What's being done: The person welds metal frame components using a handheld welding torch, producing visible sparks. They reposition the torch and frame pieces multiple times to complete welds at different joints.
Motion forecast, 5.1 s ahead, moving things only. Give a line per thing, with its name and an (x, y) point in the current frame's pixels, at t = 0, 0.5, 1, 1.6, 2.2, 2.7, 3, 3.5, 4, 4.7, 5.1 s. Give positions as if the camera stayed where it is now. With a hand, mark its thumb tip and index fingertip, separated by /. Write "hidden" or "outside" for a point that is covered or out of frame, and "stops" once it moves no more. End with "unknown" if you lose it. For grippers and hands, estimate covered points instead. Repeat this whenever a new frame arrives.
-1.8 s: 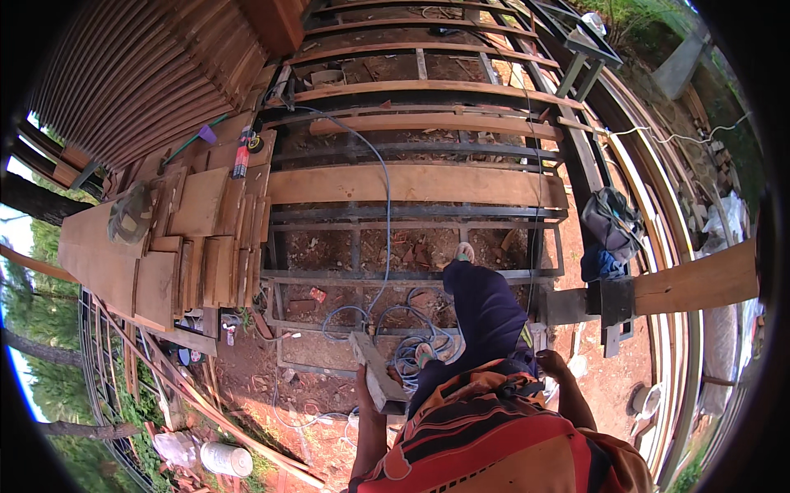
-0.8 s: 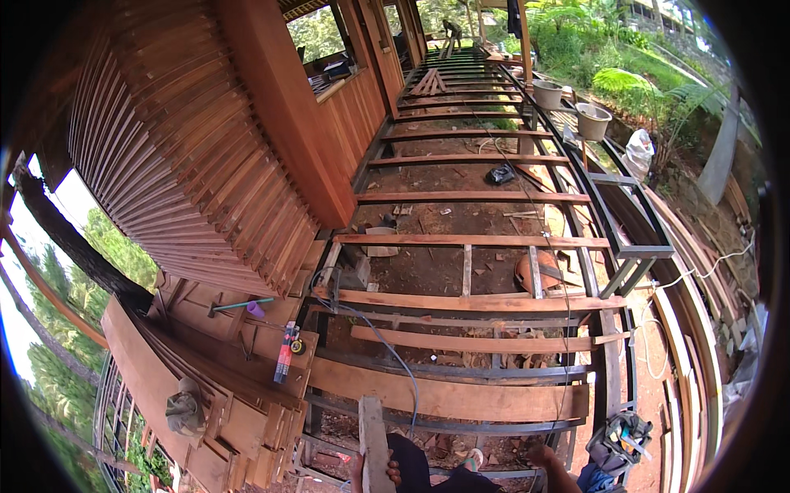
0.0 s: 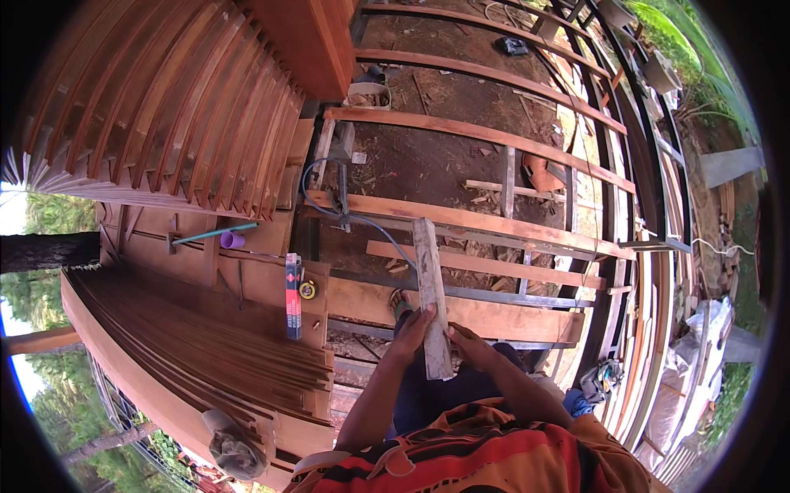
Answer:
short grey square metal tube: (431, 297) (410, 189) (413, 141) (416, 175) (418, 172) (419, 176) (423, 174) stops
left hand: (427, 304)/(438, 311) (417, 213)/(412, 201) (404, 210)/(379, 188) (410, 236)/(392, 238) (407, 231)/(391, 235) (416, 222)/(402, 225) (423, 218)/(408, 222) (425, 225)/(414, 235) (421, 224)/(411, 232) (422, 223)/(410, 228) (413, 211)/(402, 208)
right hand: (450, 328)/(437, 329) (464, 216)/(465, 198) (416, 167)/(415, 141) (410, 177)/(413, 178) (414, 169)/(414, 174) (414, 173)/(414, 178) (419, 165)/(418, 172) (424, 164)/(423, 170) (423, 165)/(422, 170) (419, 170)/(420, 176) (420, 168)/(420, 177)

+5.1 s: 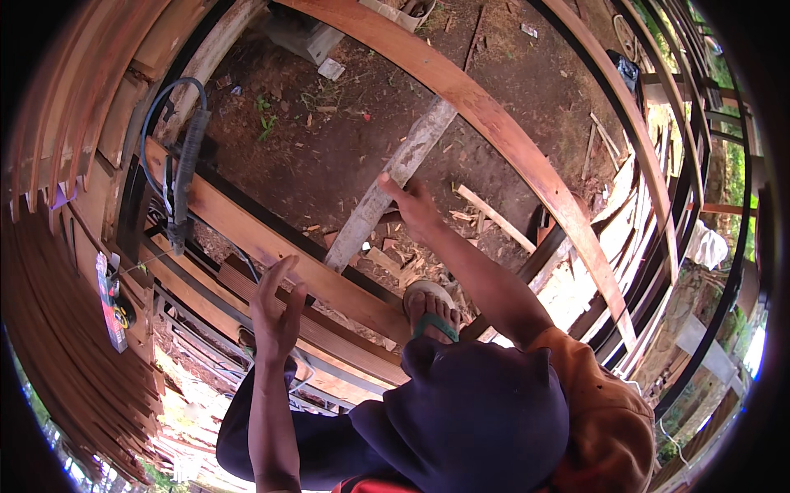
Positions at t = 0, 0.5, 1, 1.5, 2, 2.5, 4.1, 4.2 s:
short grey square metal tube: (389, 184) (386, 184) (380, 182) (373, 178) (395, 179) (403, 187) (380, 167) (384, 166)
left hand: (303, 284)/(289, 257) (303, 206)/(293, 187) (303, 212)/(291, 196) (301, 211)/(289, 202) (387, 231)/(354, 198) (385, 219)/(375, 208) (351, 223)/(334, 210) (355, 221)/(338, 208)
right hand: (380, 174)/(379, 178) (384, 171)/(383, 177) (369, 180)/(371, 182) (363, 180)/(366, 182) (398, 166)/(388, 172) (417, 160)/(403, 166) (462, 235)/(454, 218) (439, 210)/(432, 195)

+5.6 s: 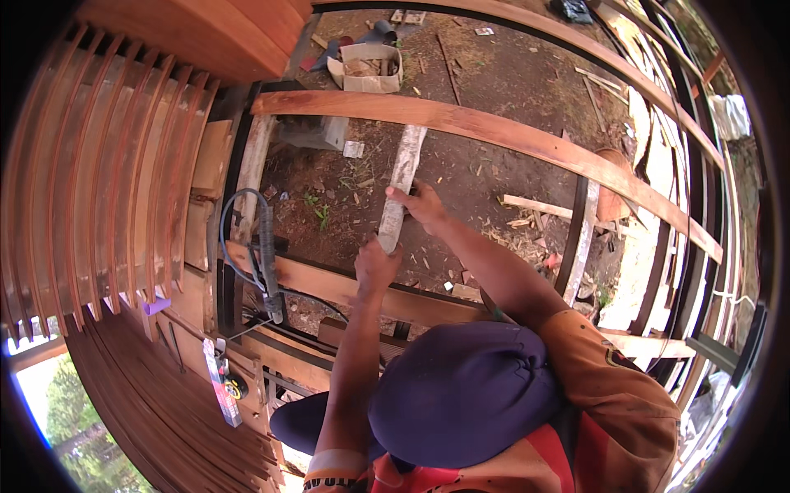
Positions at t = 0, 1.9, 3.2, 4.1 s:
short grey square metal tube: (397, 197) (396, 200) (397, 214) (420, 210)
left hand: (398, 247)/(380, 244) (396, 248)/(376, 245) (391, 203)/(366, 211) (442, 211)/(408, 211)
right hand: (385, 191)/(393, 186) (565, 174)/(568, 149) (428, 142)/(400, 135) (454, 140)/(423, 135)

